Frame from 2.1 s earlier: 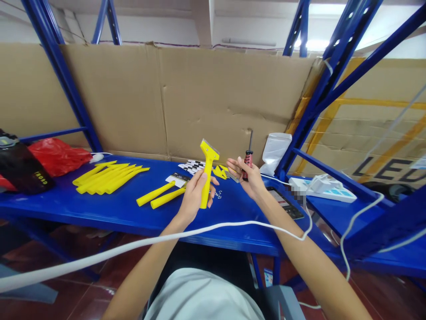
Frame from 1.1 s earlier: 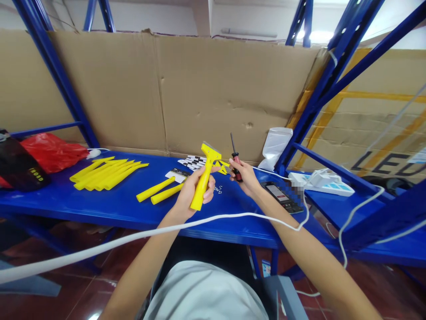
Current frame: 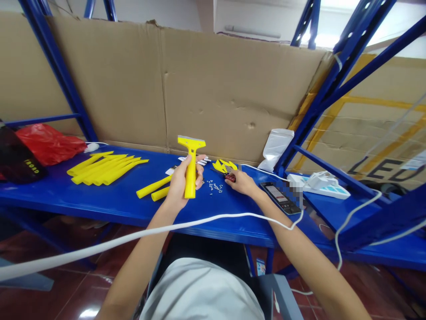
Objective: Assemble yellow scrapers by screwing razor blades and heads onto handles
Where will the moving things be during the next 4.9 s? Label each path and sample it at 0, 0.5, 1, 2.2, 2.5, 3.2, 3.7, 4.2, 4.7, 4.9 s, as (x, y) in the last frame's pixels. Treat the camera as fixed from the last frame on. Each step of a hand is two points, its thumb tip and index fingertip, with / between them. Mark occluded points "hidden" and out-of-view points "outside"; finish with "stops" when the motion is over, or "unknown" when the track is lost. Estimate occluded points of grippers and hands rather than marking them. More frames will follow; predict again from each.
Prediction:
yellow scraper with blade: (191, 164) (170, 157) (173, 157) (176, 159) (178, 159) (180, 159) (170, 152) (162, 150) (172, 152) (178, 154)
black and white packaging card: hidden (199, 160) (199, 159) (200, 154) (197, 154) (204, 147) (207, 150) (203, 169) (203, 167) (206, 169)
left hand: (194, 154)/(205, 155) (171, 146)/(184, 148) (176, 148)/(188, 149) (181, 151)/(187, 153) (182, 149)/(185, 151) (187, 150)/(191, 148) (170, 146)/(175, 143) (159, 145)/(160, 147) (178, 149)/(171, 150) (184, 151)/(178, 151)
right hand: (227, 181)/(228, 180) (203, 157)/(208, 157) (201, 157)/(205, 156) (214, 158)/(213, 156) (210, 160)/(210, 156) (212, 157)/(214, 152) (215, 155)/(217, 157) (211, 166)/(215, 168) (211, 162)/(214, 165) (212, 162)/(214, 164)

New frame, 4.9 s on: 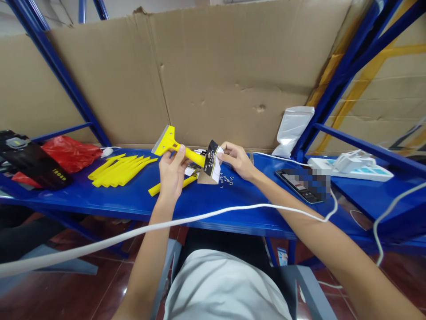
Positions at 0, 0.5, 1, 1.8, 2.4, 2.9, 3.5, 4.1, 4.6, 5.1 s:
yellow scraper with blade: (180, 149) (181, 150) (178, 150) (173, 148) (182, 148) (205, 159) (209, 153) (209, 153) (213, 153) (214, 151)
black and white packaging card: (212, 163) (211, 162) (211, 161) (209, 159) (202, 168) (204, 160) (207, 149) stops
left hand: (186, 146)/(180, 147) (187, 146)/(180, 146) (188, 148)/(180, 142) (182, 146)/(174, 146) (190, 148)/(186, 143) (206, 159)/(206, 157) (204, 155)/(202, 150) (203, 155)/(199, 148) (198, 153)/(190, 143) (205, 154)/(193, 142)
right hand: (216, 154)/(220, 156) (213, 154)/(217, 152) (212, 148)/(213, 161) (212, 153)/(212, 162) (206, 174)/(201, 167) (205, 174)/(204, 162) (207, 161)/(209, 153) (212, 154)/(210, 157) (207, 159)/(210, 160) (207, 160)/(210, 158)

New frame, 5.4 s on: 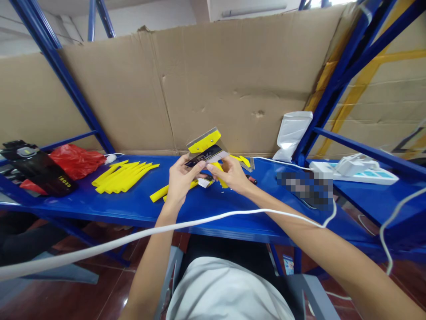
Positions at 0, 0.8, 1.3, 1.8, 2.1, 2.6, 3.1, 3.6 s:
yellow scraper with blade: (212, 159) (205, 160) (205, 166) (207, 166) (205, 165) (207, 164) (204, 159) (184, 160)
black and white packaging card: (206, 156) (193, 151) (191, 152) (203, 163) (192, 157) (196, 151) (194, 148) (174, 136)
left hand: (206, 162)/(200, 155) (190, 153)/(185, 152) (208, 162)/(203, 156) (213, 172)/(200, 154) (201, 163)/(191, 151) (200, 160)/(192, 157) (206, 165)/(202, 155) (180, 139)/(182, 142)
right hand: (205, 168)/(207, 163) (206, 170)/(200, 156) (211, 168)/(198, 154) (206, 171)/(208, 152) (204, 175)/(203, 154) (210, 171)/(204, 150) (213, 165)/(203, 148) (210, 171)/(203, 158)

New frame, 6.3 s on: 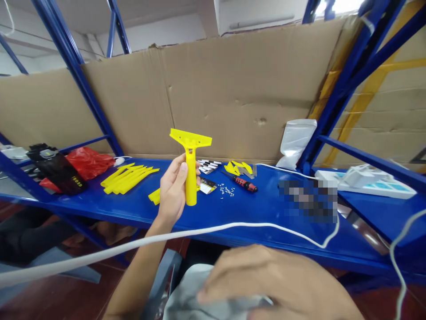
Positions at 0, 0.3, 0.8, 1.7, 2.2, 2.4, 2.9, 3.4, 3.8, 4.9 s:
yellow scraper handle: (191, 165) (202, 178) (215, 191) (216, 191) (216, 192) (216, 193) (216, 193) (218, 195) (215, 205) (204, 196)
steel razor blade: hidden hidden hidden (248, 169) (248, 160) (250, 150) (239, 146) (221, 160) (213, 175) (203, 168)
left hand: (189, 163)/(192, 156) (206, 168)/(205, 164) (222, 180)/(216, 176) (223, 181)/(219, 177) (223, 181)/(219, 177) (223, 181)/(219, 177) (224, 182)/(220, 177) (227, 183)/(222, 180) (223, 177)/(222, 180) (204, 168)/(206, 177)
right hand: outside/(195, 282) (236, 181)/(234, 186) unknown

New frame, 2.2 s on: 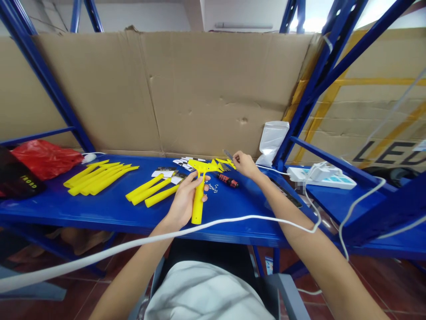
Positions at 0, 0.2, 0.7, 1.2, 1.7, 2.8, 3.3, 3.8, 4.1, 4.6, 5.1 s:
yellow scraper handle: (199, 189) (199, 190) (200, 190) (201, 192) (198, 202) (187, 193) (186, 193) (188, 195) stops
steel razor blade: (230, 157) (233, 148) (222, 143) (204, 157) (196, 172) (186, 165) (188, 166) (191, 166) (192, 166) (192, 167) (195, 168)
yellow scraper head plate: hidden hidden hidden hidden hidden (228, 163) (228, 163) (229, 165) (226, 148) (219, 148) (217, 154)
left hand: (206, 178)/(203, 174) (206, 178)/(203, 174) (207, 179)/(203, 174) (211, 179)/(205, 177) (207, 173)/(205, 177) (187, 164)/(189, 174) (190, 164)/(190, 174) (193, 166)/(194, 173) (194, 166)/(193, 174) (194, 166)/(193, 175) (197, 168)/(197, 175)
right hand: (230, 159)/(232, 160) (231, 146)/(233, 150) (229, 143)/(230, 148) (211, 158)/(212, 159) (200, 173)/(210, 173) unknown

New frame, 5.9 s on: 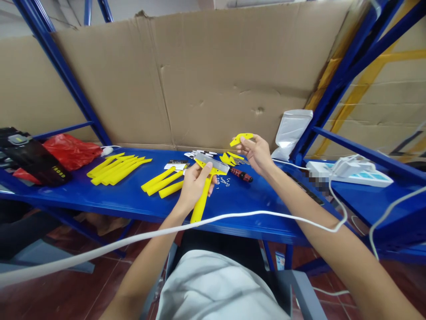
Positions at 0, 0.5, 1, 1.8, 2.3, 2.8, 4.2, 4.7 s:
steel razor blade: (212, 163) (215, 166) (219, 169) (214, 163) (212, 158) (213, 156) (220, 162) (220, 161)
yellow scraper head plate: (242, 139) (226, 155) (219, 161) (209, 165) (209, 161) (206, 162) (216, 164) (217, 165)
right hand: (239, 137)/(244, 137) (222, 154)/(218, 139) (214, 164)/(210, 162) (213, 162)/(208, 166) (214, 160)/(215, 162) (214, 162)/(218, 163) (218, 160)/(217, 158) (218, 159)/(218, 158)

